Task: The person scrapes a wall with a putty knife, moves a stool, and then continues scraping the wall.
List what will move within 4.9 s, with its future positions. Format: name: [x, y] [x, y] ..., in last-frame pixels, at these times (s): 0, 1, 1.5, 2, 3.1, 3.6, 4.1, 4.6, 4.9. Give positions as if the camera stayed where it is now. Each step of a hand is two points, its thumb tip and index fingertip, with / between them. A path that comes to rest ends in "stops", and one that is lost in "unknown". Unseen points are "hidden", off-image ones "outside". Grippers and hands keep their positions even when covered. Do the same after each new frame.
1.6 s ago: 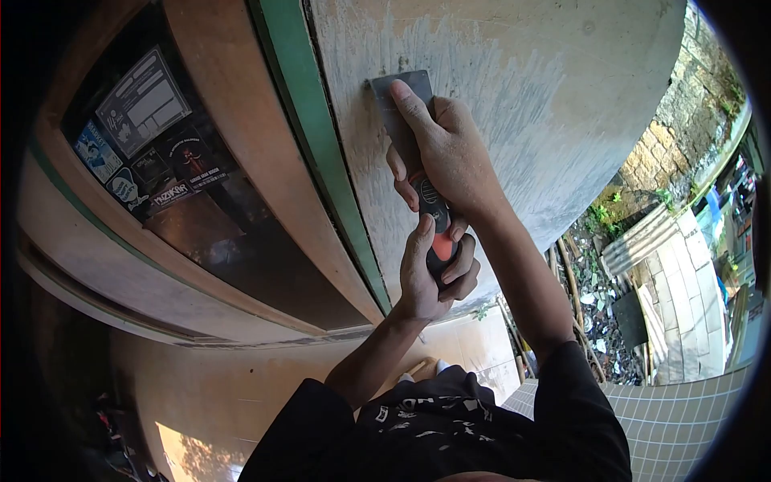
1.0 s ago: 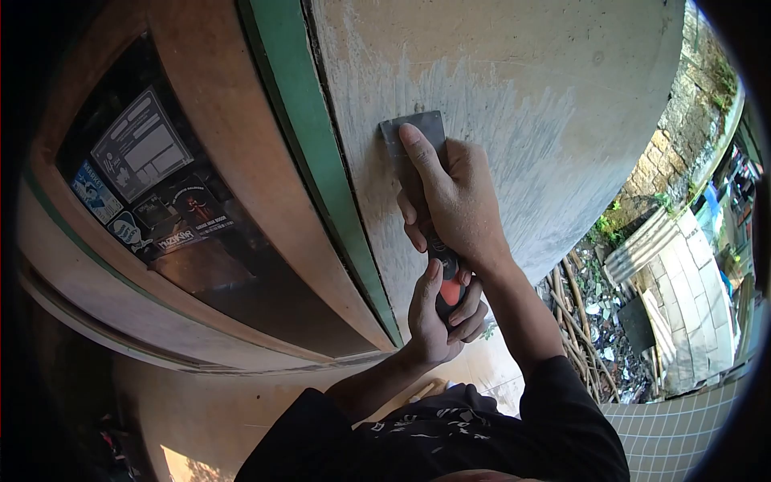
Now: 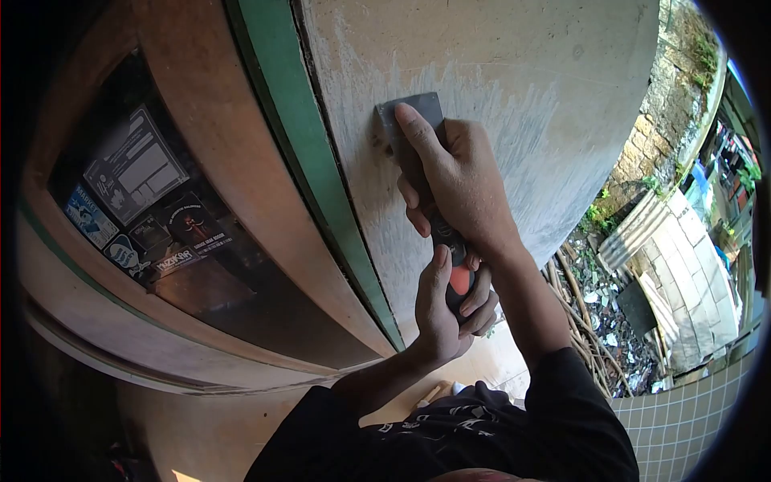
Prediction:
metal putty knife with black and red handle: [434, 202] [476, 246] [530, 161] [523, 133] [496, 124] [523, 132] [514, 146] [467, 184] [449, 186]
left hand: [424, 244]/[472, 265] [496, 328]/[489, 339] [539, 200]/[577, 147] [529, 136]/[522, 133] [523, 125]/[495, 120] [544, 131]/[519, 132] [530, 146]/[518, 143] [458, 201]/[469, 185] [437, 205]/[439, 189]
right hand: [404, 108]/[411, 174] [469, 280]/[461, 297] [569, 190]/[579, 169] [576, 158]/[565, 142] [543, 151]/[538, 141] [567, 163]/[574, 150] [554, 174]/[560, 149] [495, 203]/[480, 213] [474, 211]/[448, 205]

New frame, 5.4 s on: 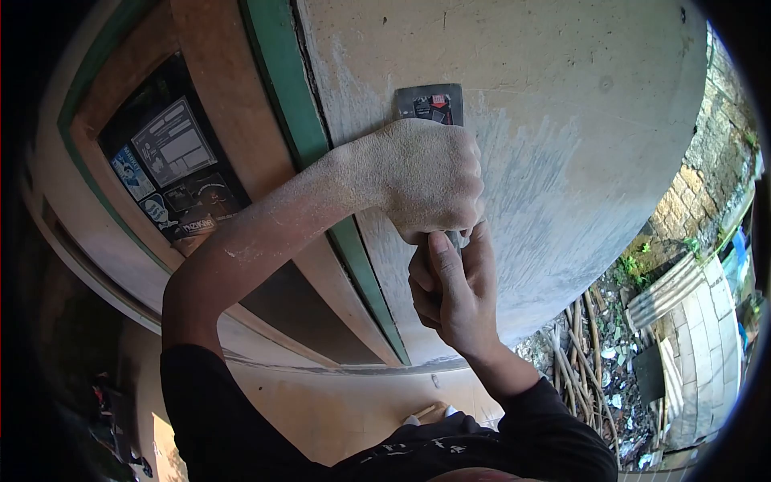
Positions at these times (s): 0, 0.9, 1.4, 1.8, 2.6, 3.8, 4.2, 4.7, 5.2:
metal putty knife with black and red handle: [438, 199] [474, 285] [510, 414] [523, 414] [485, 417] [452, 473] outside [481, 473] [453, 459]
left hand: [425, 221]/[436, 206] [438, 272]/[445, 264] [382, 377]/[374, 384] [374, 454]/[372, 457] [372, 448]/[369, 448] outside outside outside [370, 466]/[372, 466]
right hand: [436, 233]/[436, 212] [488, 305]/[500, 280] [508, 424]/[514, 428] [518, 419]/[520, 429] [479, 423]/[481, 429] [451, 477]/[455, 481] outside [477, 478]/[479, 481] [450, 466]/[455, 469]

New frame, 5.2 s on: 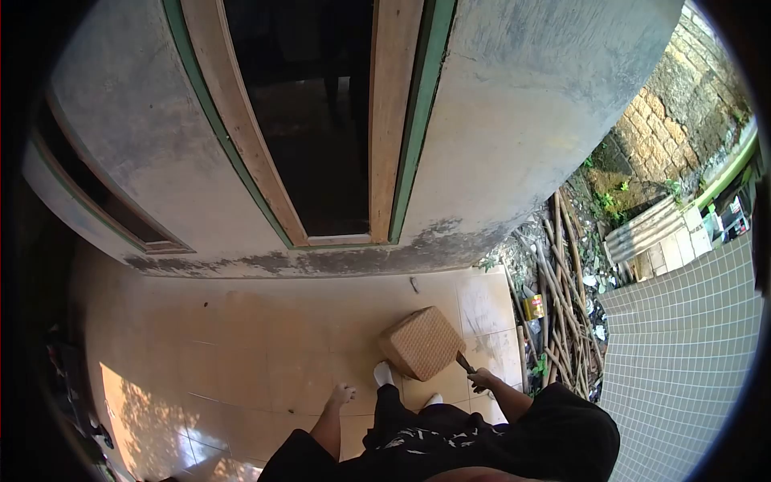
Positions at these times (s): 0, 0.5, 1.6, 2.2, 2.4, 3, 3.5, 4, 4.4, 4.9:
metal putty knife with black and red handle: [469, 368] [474, 352] [471, 337] [469, 338] [475, 333] [499, 318] [517, 381] [524, 332] [526, 315] [617, 133]
tan plastic stool with woven top: [423, 343] [423, 343] [427, 341] [429, 340] [434, 335] [462, 321] [464, 307] stops
left hand: [354, 387]/[355, 389] [374, 365]/[373, 365] [420, 347]/[402, 341] [410, 346]/[391, 340] [417, 342]/[399, 334] [440, 343]/[424, 331] [406, 417]/[385, 415] [425, 379]/[409, 371] [428, 256]/[420, 243] [591, 91]/[585, 96]
right hand: [467, 378]/[471, 382] [464, 356]/[466, 360] [470, 341]/[469, 347] [465, 341]/[465, 341] [471, 335]/[470, 339] [495, 321]/[494, 324] [514, 385]/[512, 389] [522, 335]/[517, 340] [523, 316]/[521, 322] [623, 138]/[618, 152]

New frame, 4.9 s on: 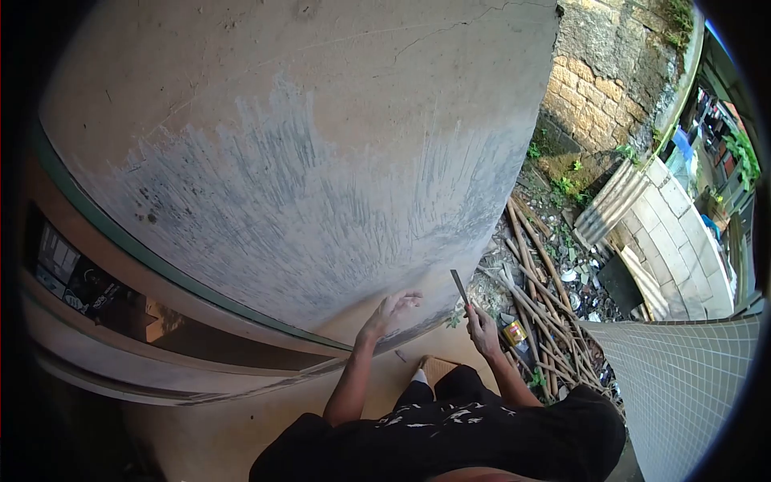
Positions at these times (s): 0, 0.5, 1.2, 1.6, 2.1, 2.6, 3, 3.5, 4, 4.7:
metal putty knife with black and red handle: [466, 301] [423, 259] [417, 241] [408, 235] [415, 257] [397, 230] [436, 249] [414, 254] [414, 257] [413, 264]
left hand: [414, 301]/[417, 293] [421, 293]/[437, 263] [416, 269]/[429, 248] [417, 284]/[427, 265] [411, 290]/[422, 272] [410, 268]/[421, 250] [429, 303]/[432, 291] [415, 263]/[416, 257] [410, 270]/[411, 259] [410, 275]/[408, 265]
right hand: [470, 309]/[468, 321] [432, 260]/[416, 271] [417, 237]/[420, 266] [408, 229]/[415, 261] [412, 252]/[414, 280] [399, 224]/[406, 254] [432, 267]/[433, 262] [413, 274]/[420, 289] [423, 274]/[415, 289] [418, 279]/[414, 293]

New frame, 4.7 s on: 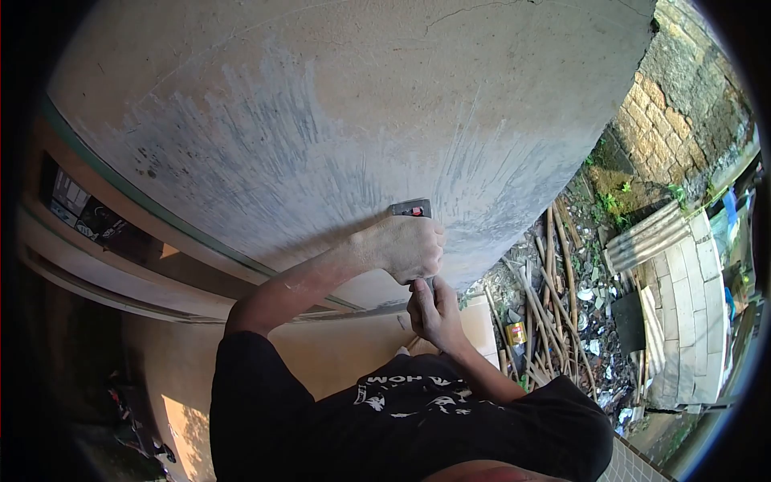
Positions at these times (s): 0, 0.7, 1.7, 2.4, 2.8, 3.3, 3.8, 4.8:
metal putty knife with black and red handle: [419, 259] [417, 253] [422, 249] [422, 253] [423, 252] [440, 247] [520, 256] [499, 247]
left hand: [413, 270]/[414, 259] [400, 266]/[407, 254] [405, 259]/[412, 246] [407, 262]/[413, 249] [410, 264]/[416, 250] [445, 260]/[444, 251] [518, 263]/[527, 255] [495, 275]/[497, 253]
right hand: [418, 278]/[411, 290] [415, 274]/[407, 289] [423, 266]/[417, 282] [420, 272]/[415, 286] [423, 269]/[418, 286] [449, 274]/[442, 285] [513, 277]/[515, 269] [505, 251]/[494, 273]

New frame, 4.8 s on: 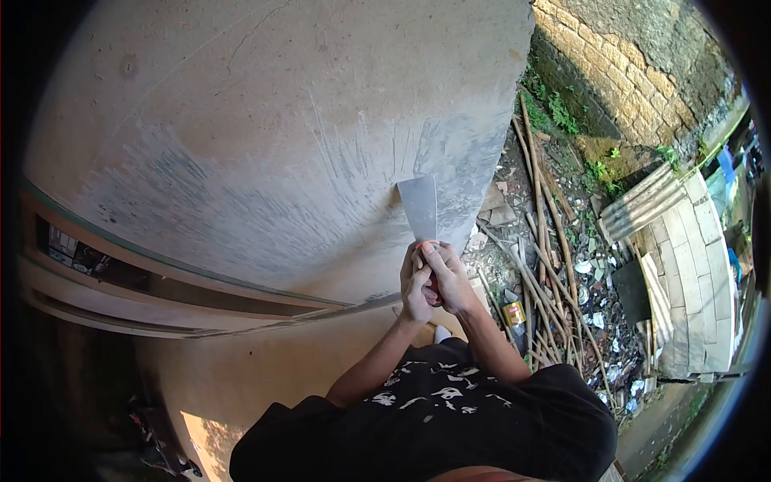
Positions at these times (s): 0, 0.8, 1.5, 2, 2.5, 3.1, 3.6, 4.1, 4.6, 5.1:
metal putty knife with black and red handle: [426, 237] [425, 242] [435, 240] [429, 242] [431, 241] [439, 238] [430, 234] [431, 192] [444, 236] [442, 222]
left hand: [425, 267]/[430, 244] [421, 272]/[433, 251] [425, 266]/[441, 250] [425, 266]/[437, 248] [427, 271]/[439, 249] [437, 271]/[449, 243] [427, 267]/[433, 242] [422, 228]/[436, 206] [448, 263]/[454, 241] [447, 235]/[474, 224]
right hand: [428, 242]/[420, 266] [426, 246]/[421, 270] [433, 242]/[427, 273] [427, 245]/[424, 274] [428, 240]/[428, 274] [438, 239]/[438, 272] [429, 234]/[425, 265] [422, 191]/[420, 228] [444, 237]/[440, 271] [441, 241]/[439, 253]

